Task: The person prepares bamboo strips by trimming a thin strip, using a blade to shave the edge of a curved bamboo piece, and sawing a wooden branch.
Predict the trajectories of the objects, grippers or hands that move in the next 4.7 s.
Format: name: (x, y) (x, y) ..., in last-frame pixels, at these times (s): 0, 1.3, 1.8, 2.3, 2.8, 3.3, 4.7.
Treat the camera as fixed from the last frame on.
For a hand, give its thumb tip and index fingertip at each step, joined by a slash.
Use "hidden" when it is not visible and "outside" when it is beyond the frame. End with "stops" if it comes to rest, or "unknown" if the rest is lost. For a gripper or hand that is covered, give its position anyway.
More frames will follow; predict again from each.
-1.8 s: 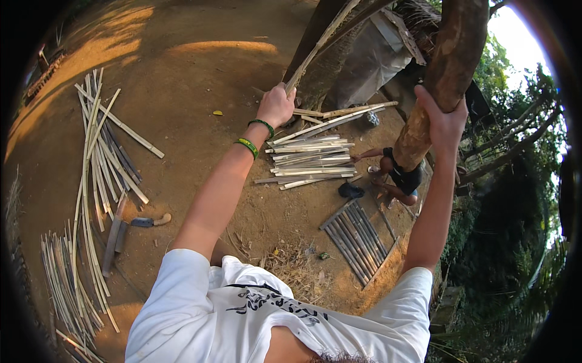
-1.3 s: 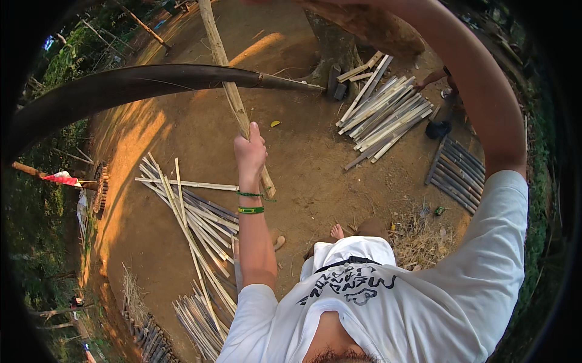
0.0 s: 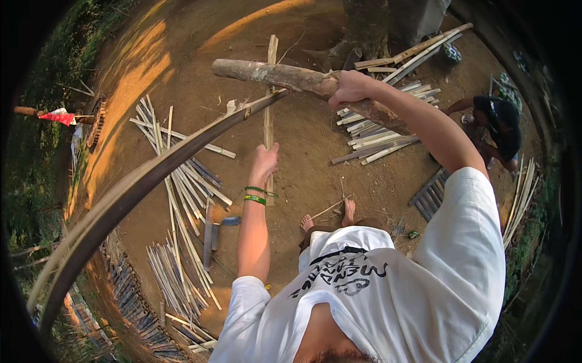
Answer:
thick wooden club: (309, 82) (280, 3) outside outside outside outside (376, 116)
short pale bamboo slat: (270, 118) (261, 51) (275, 70) (285, 83) (295, 86) (290, 83) (279, 78)
long dark bamboo strip: (159, 171) (193, 25) (183, 32) (191, 77) (198, 86) (199, 67) (266, 51)
left hand: (274, 144)/(273, 155) (273, 64)/(272, 72) (289, 63)/(289, 70) (306, 78)/(307, 83) (315, 81)/(315, 85) (312, 76)/(311, 80) (306, 78)/(306, 83)
right hand: (335, 105)/(339, 87) (311, 21)/(313, 9) outside outside outside (319, 2)/outside (388, 143)/(396, 140)

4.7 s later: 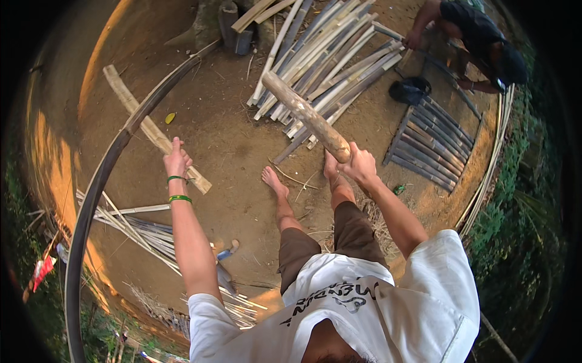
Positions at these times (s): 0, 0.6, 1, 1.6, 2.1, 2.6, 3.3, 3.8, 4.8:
thick wooden club: (309, 118) (262, 242) stops
short pale bamboo slat: (153, 132) (144, 102) (165, 85) (170, 91) (172, 102) (165, 118) (220, 176) stops
long dark bamboo strip: (105, 168) (56, 166) (43, 203) (62, 246) (79, 251) (60, 243) (160, 312) (231, 327) (244, 237)
long dark bamboo strip: hidden hidden hidden hidden (72, 226) (102, 253) (152, 285) (220, 314) (233, 248)
left hand: (177, 136)/(183, 142) (169, 112)/(177, 118) (175, 116)/(184, 126) (61, 290)/(52, 258) (56, 266)/(65, 245) (50, 251)/(50, 237) (149, 291)/(143, 263) (256, 319)/(255, 309) (244, 278)/(245, 276)
right hand: (342, 164)/(352, 150) (346, 195)/(356, 186) (188, 171)/(190, 139) (178, 156)/(188, 148) (194, 154)/(193, 149) (154, 171)/(166, 159) (171, 348)/(160, 348) (231, 319)/(226, 319) (231, 262)/(231, 255)

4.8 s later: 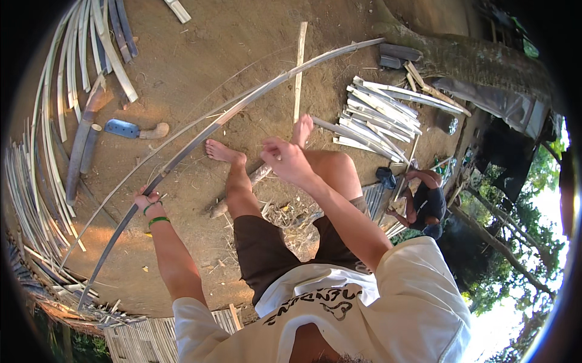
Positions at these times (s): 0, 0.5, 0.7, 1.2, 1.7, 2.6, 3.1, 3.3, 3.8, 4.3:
short pale bamboo slat: (299, 77) (299, 77) (299, 77) (299, 77) (299, 77) (299, 77) (299, 77) (287, 63) (304, 60) (291, 64)
long dark bamboo strip: (202, 136) (208, 128) (209, 134) (230, 131) (248, 141) (241, 108) (249, 85) (250, 85) (238, 84) (239, 102)
long dark bamboo strip: (177, 134) (231, 87) stops
left hand: (134, 192)/(142, 190) (145, 189)/(146, 188) (143, 204)/(145, 202) (136, 214)/(139, 210) (139, 216)/(142, 215) (246, 106)/(222, 86) (238, 92)/(224, 97) (233, 95)/(221, 102) (188, 116)/(179, 121) (187, 143)/(174, 149)
right hand: (264, 154)/(266, 144) (259, 91)/(260, 102) (260, 73)/(262, 86) (272, 93)/(285, 86) (287, 96)/(286, 99) (261, 91)/(270, 92) (278, 86)/(285, 80) (280, 87)/(290, 78) (304, 77)/(311, 67) (291, 90)/(303, 82)

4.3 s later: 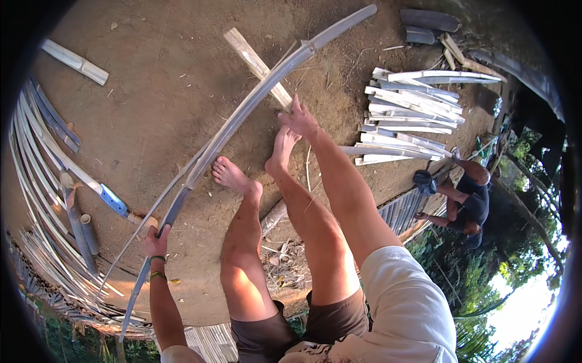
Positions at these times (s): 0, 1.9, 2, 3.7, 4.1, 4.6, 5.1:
short pale bamboo slat: (267, 79) (264, 90) (264, 90) (264, 90) (264, 90) (264, 90) (257, 84)
long dark bamboo strip: (216, 147) (247, 187) (251, 193) hidden hidden hidden hidden
left hand: (168, 227)/(157, 237) (196, 276)/(181, 289) (197, 276)/(182, 289) unknown
right hand: (281, 114)/(297, 95) (292, 108)/(300, 107) (295, 102)/(302, 104) (124, 150)/(172, 176) (238, 237)/(247, 233) (284, 145)/(293, 135) (282, 134)/(286, 129)

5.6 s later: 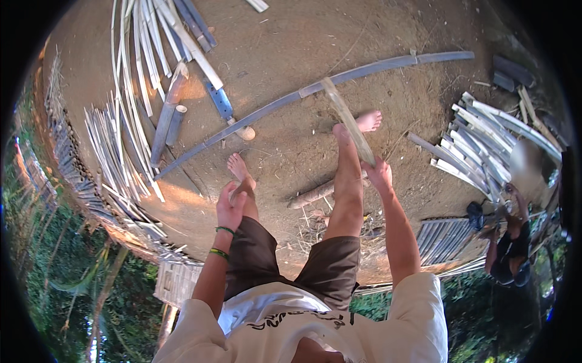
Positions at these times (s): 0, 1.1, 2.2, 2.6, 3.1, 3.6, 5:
short pale bamboo slat: (348, 123) (334, 158) (334, 158) (334, 158) hidden hidden hidden
long dark bamboo strip: (296, 96) (296, 96) (178, 264) (177, 283) (160, 283) (148, 280) (122, 261)
machete with wooden handle: (226, 111) (226, 111) (245, 264) (217, 260) (155, 265) (122, 266) (108, 245)
left hand: (245, 194)/(234, 181) (202, 155)/(193, 146) (180, 274)/(180, 269) (187, 296)/(189, 294) (181, 298)/(185, 298) (156, 287)/(162, 286) (133, 273)/(138, 274)
right hand: (364, 162)/(373, 159) (246, 132)/(259, 121) (259, 244)/(266, 245) (222, 245)/(229, 245) (164, 261)/(165, 260) (132, 269)/(133, 266) (112, 245)/(113, 245)

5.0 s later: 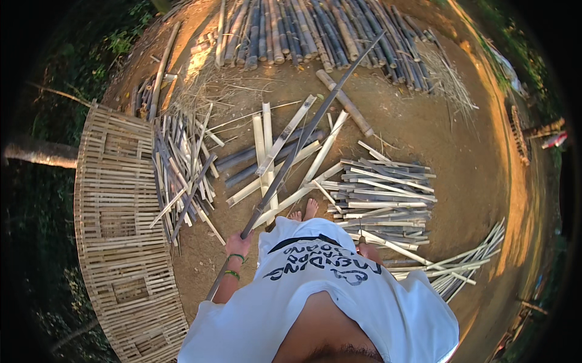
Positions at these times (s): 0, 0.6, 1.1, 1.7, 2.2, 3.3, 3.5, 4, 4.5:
long dark bamboo strip: (273, 189) (251, 177) (221, 167) (199, 125) (184, 81) (189, 78) (196, 80) (200, 90) (179, 99)
machete with wooden handle: (362, 238) (363, 197) hidden hidden (267, 78) (200, 42) (192, 51) (182, 60) (181, 83)
left hand: (252, 234)/(245, 240) (253, 225)/(248, 235) (239, 219)/(237, 230) (195, 161)/(194, 172) (163, 110)/(160, 119) (180, 66)/(177, 67) (183, 64)/(181, 65) (186, 76)/(188, 77) (161, 73)/(156, 80)
right hand: (357, 248)/(355, 252) (359, 205)/(358, 209) (357, 208)/(357, 210) (320, 163)/(322, 165) (252, 76)/(262, 84) (198, 43)/(199, 42) (195, 51)/(195, 52) (182, 62)/(184, 63) (177, 87)/(180, 88)

